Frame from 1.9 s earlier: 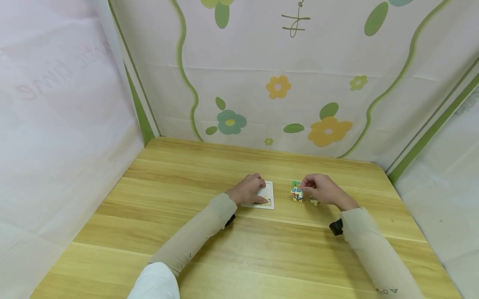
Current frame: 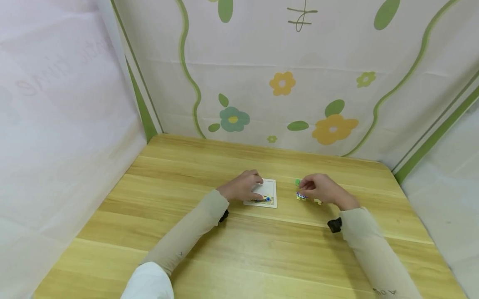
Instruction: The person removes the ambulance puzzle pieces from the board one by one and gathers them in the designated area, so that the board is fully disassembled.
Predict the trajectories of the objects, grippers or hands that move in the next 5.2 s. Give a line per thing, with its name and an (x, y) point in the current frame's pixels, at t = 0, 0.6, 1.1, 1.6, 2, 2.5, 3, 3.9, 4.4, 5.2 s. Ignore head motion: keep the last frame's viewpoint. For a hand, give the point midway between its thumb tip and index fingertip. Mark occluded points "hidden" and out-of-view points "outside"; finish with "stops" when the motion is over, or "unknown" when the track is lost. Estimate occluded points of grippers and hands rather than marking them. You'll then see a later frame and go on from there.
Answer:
corner puzzle piece with dark blue stripes: hidden (251, 198) (251, 197) (252, 197) (252, 198) (254, 197) (275, 199) (302, 212) (303, 211) hidden
left hand: (264, 193) (251, 196) stops
right hand: (302, 193) (258, 193) (254, 196) (253, 195) (251, 194) (255, 193) (279, 195) (305, 208) (304, 207) (265, 200)

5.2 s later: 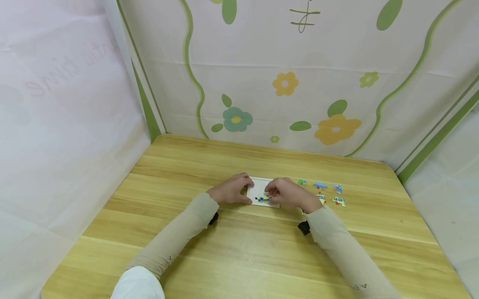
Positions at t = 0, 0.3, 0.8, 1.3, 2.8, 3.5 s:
edge puzzle piece with blue wheel: (262, 199) (262, 199) (262, 199) (262, 199) (294, 199) (325, 214)
right hand: (267, 199) (265, 200) (265, 201) (266, 201) (300, 196) (332, 212)

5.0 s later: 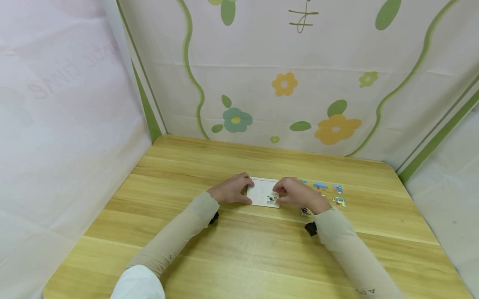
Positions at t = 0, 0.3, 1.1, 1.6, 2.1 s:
corner puzzle piece with blue wheel: (272, 199) (272, 199) (272, 199) (287, 197) (330, 205)
right hand: (275, 198) (272, 200) (272, 196) (289, 193) (332, 201)

